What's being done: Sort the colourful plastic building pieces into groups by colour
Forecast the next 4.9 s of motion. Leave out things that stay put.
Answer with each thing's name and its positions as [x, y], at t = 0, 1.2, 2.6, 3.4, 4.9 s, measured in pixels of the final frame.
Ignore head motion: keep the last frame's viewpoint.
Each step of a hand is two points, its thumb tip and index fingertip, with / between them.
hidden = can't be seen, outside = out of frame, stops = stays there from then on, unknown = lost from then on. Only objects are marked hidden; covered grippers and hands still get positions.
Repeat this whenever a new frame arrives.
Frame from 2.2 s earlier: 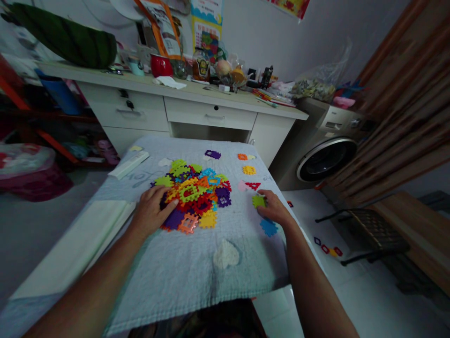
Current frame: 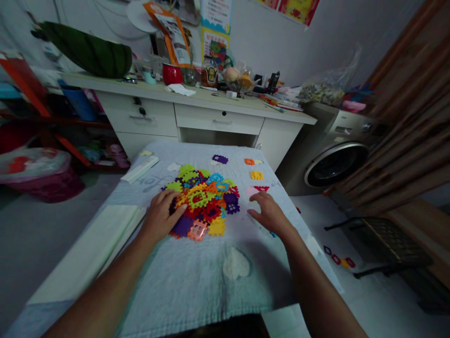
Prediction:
purple square piece: [231, 199] [234, 198] [219, 160] stops
blue square frame piece: [222, 186] [222, 186] [222, 186] [218, 175] [291, 227]
right hand: [249, 211]/[248, 202] [244, 194]/[235, 192] [225, 172]/[222, 169] [223, 176]/[221, 173] [295, 233]/[281, 217]

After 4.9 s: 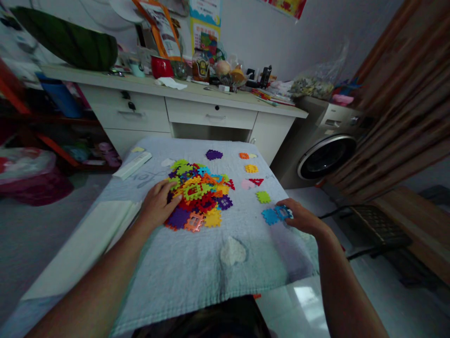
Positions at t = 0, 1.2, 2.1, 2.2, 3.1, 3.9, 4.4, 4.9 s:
blue square frame piece: [284, 212] [271, 209] stops
red triangle piece: [230, 185] [230, 185] [264, 176] [265, 176] [262, 181] stops
purple window piece: [224, 203] [224, 203] [224, 203] [224, 203] [225, 203] [235, 180] [219, 156] [210, 154]
right hand: [289, 220]/[276, 206] [242, 195]/[240, 189] [271, 182]/[268, 181] [272, 182]/[269, 182] [227, 201]/[225, 194] [239, 179]/[240, 178] [225, 162]/[222, 155] [214, 161]/[210, 153]

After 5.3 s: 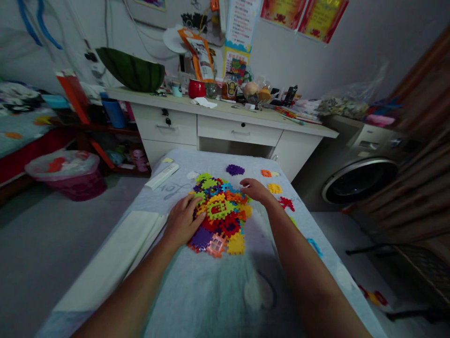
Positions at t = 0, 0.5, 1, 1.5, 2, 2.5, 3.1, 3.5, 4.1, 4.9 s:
blue cut-out square piece: [239, 192] [244, 195] [262, 220] [265, 224] [290, 235] [317, 258] [317, 252] stops
yellow triangle piece: hidden hidden [246, 198] [246, 198] [246, 198] [246, 198] [246, 200] [249, 201] [270, 185] [275, 189]
right hand: [242, 190]/[239, 185] [248, 195]/[247, 192] [264, 228]/[262, 219] [264, 230]/[259, 215] [281, 238]/[275, 221] [308, 263]/[299, 242] [253, 209]/[248, 199] [250, 203]/[246, 200] [273, 184]/[272, 182] [251, 188]/[250, 186]

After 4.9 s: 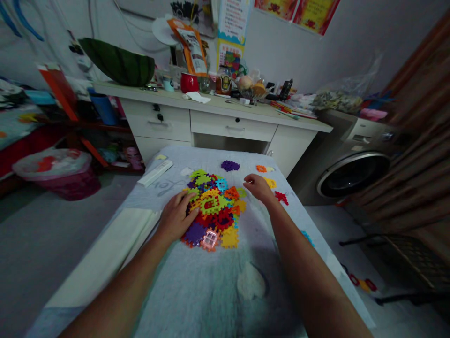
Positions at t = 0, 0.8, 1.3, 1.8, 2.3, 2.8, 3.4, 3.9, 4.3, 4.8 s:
orange triangle piece: [232, 192] [237, 184] [265, 168] stops
green cut-out piece: [242, 192] [242, 192] [242, 192] [242, 192] [242, 192] [239, 191] [244, 193] [279, 200] [291, 214] [290, 216]
right hand: [245, 183]/[244, 181] [240, 188]/[241, 188] [270, 170]/[270, 172] unknown

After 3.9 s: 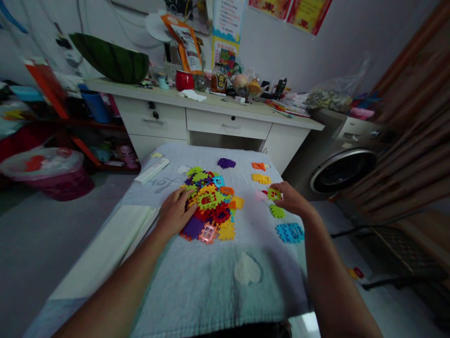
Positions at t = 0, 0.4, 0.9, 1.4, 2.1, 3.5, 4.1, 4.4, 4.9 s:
green cut-out piece: [274, 194] [285, 208] [283, 208] stops
yellow square piece: [238, 203] [238, 203] [238, 203] [238, 201] [244, 196] [268, 175] [263, 178] stops
right hand: [276, 201]/[269, 188] [292, 216]/[280, 203] [258, 206]/[251, 195] [243, 206]/[240, 201] [250, 196]/[247, 202] [269, 179]/[270, 173] [263, 173]/[263, 170] [234, 189]/[230, 184] [234, 189]/[230, 188]

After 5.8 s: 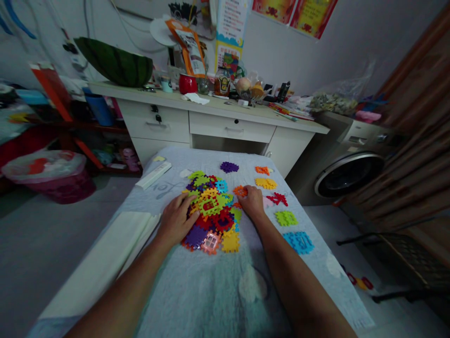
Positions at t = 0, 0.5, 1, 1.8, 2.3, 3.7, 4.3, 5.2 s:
orange cut-out piece: [240, 192] [258, 169] stops
orange triangle piece: [238, 205] [238, 205] [238, 205] [241, 207] [244, 200] hidden [264, 170] [264, 170]
blue window piece: [221, 186] [221, 186] [221, 186] [221, 186] [221, 186] [221, 186] [222, 187] [239, 185]
right hand: [240, 195]/[242, 190] [259, 172]/[260, 168] [259, 169]/[260, 168] [244, 214]/[241, 206] [247, 197]/[246, 196] unknown

